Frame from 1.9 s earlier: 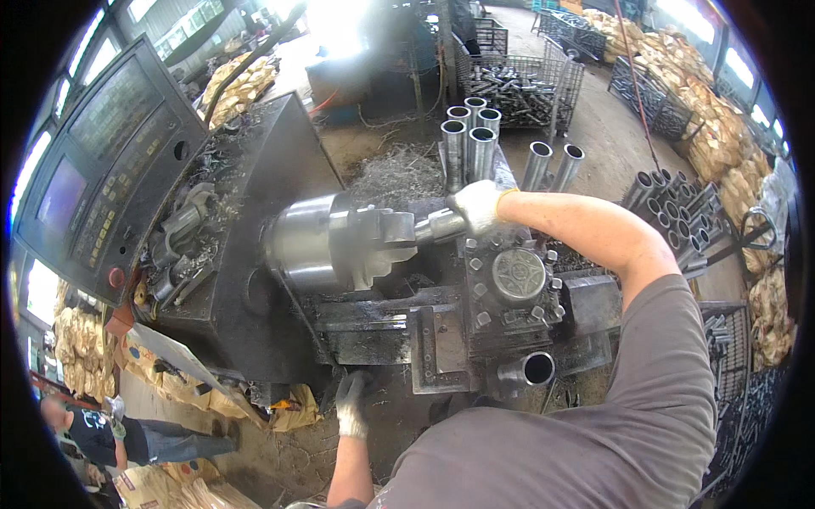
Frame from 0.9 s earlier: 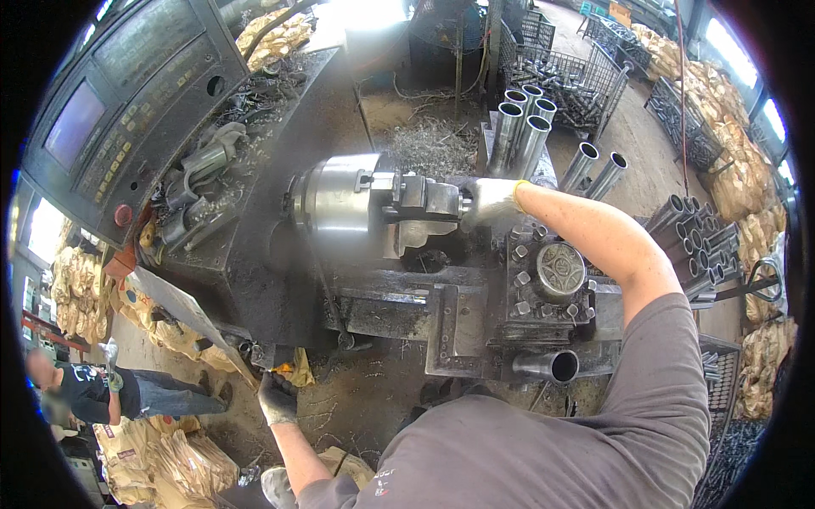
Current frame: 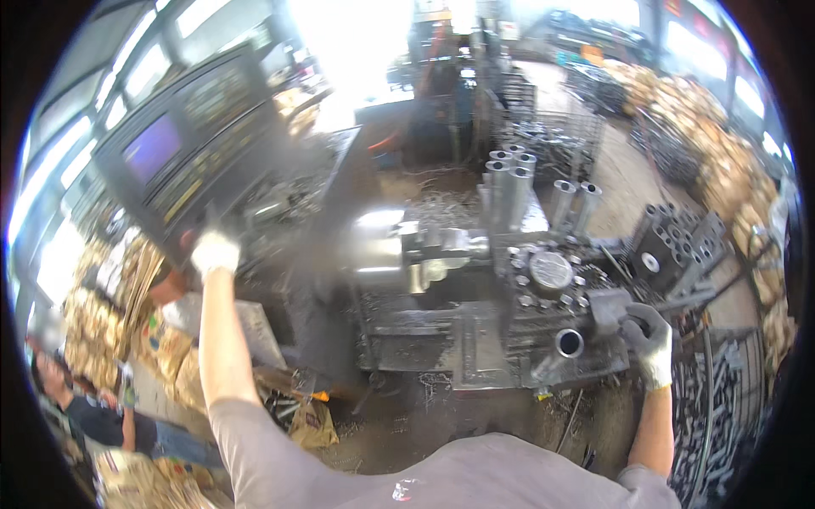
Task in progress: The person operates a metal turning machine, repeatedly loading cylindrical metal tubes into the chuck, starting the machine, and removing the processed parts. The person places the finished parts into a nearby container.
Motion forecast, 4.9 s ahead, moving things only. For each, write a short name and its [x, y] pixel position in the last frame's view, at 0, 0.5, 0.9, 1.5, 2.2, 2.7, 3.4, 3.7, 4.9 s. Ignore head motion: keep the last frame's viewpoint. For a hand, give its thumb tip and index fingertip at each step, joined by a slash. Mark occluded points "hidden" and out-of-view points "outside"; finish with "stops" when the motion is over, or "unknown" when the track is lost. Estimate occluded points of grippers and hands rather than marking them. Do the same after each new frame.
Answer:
flared steel tube: [558, 355] [558, 355] [554, 358] outside hidden hidden hidden hidden hidden
left hand: [226, 229]/[210, 207] [423, 466]/[421, 467] [425, 508]/[419, 502] outside outside unknown
right hand: [626, 322]/[626, 307] [567, 383]/[572, 342] [548, 366]/[550, 342] outside unknown

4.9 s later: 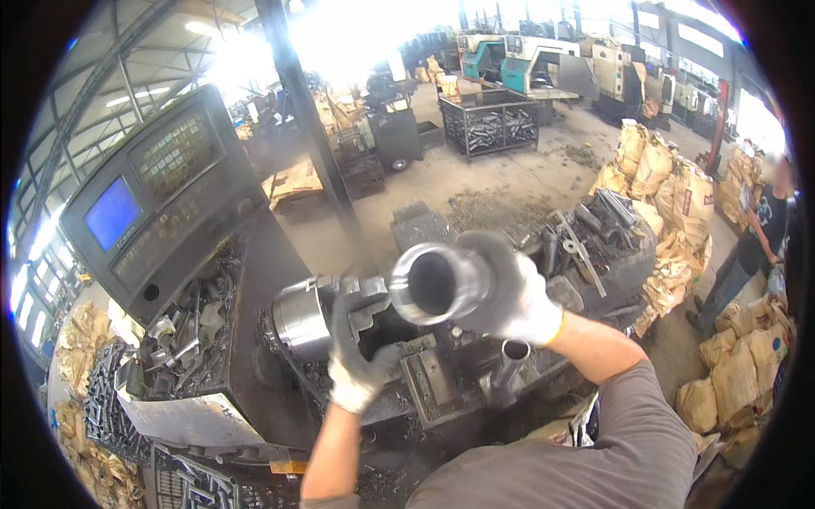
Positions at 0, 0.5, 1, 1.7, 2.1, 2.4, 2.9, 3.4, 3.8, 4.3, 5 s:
flared steel tube: [509, 368] [509, 368] [509, 368] [446, 442] [382, 428] [380, 353] [409, 299] [402, 292] [399, 295] [399, 295] hidden
flared steel tube: [437, 282] [436, 394] [620, 422] hidden hidden hidden hidden hidden hidden hidden hidden
split metal sleeve half: hidden [439, 414] [397, 422] [429, 440] [374, 429] [368, 359] hidden hidden hidden hidden hidden
split metal sleeve half: hidden hidden [428, 389] [428, 389] [433, 389] [378, 343] hidden hidden hidden hidden hidden
left hand: [394, 348]/[342, 300] [430, 394]/[434, 388] [385, 396]/[405, 394] [427, 414]/[451, 414] [363, 402]/[384, 398] [352, 380]/[362, 345] [336, 476]/[338, 472] [280, 484]/[290, 484] [280, 476]/[265, 473] [238, 260]/[213, 227] unknown
right hand: [450, 312]/[465, 242] [449, 428]/[452, 414] [621, 444]/[627, 443] [456, 437]/[437, 414] [429, 404]/[437, 392] [389, 393]/[391, 354] [434, 309]/[422, 292] [410, 311]/[396, 292] [437, 319]/[422, 295] [487, 417]/[471, 396] outside

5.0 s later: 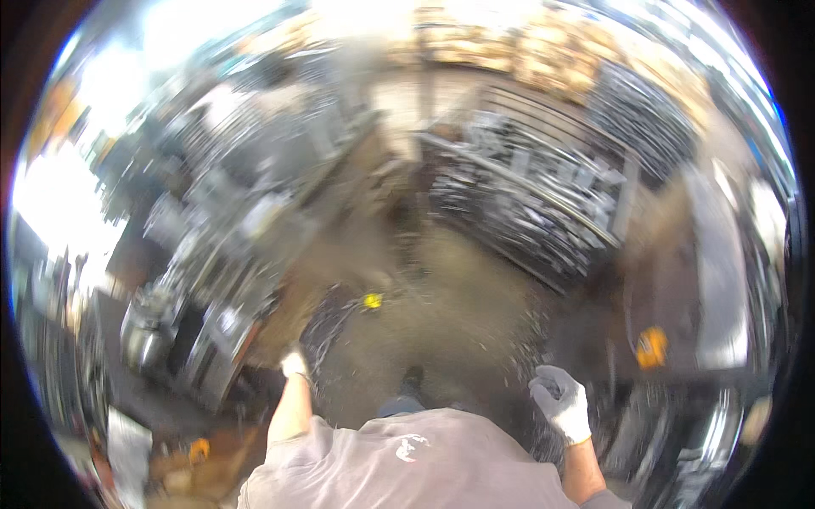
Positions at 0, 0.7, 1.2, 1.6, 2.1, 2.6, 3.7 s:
flared steel tube: hidden hidden hidden [493, 180] [495, 195] [482, 119] [203, 340]
flared steel tube: hidden hidden hidden [492, 186] [491, 202] [488, 127] [189, 209]
left hand: [303, 351]/[301, 353] [204, 458]/[206, 462] [371, 277]/[372, 283] [448, 157]/[448, 149] [457, 164]/[459, 162] [459, 154]/[454, 141] [212, 328]/[198, 333]
right hand: [534, 390]/[537, 376] [376, 309]/[376, 300] [442, 208]/[440, 205] [506, 190]/[507, 191] [498, 192]/[499, 199] [495, 132]/[496, 130] [180, 201]/[183, 197]

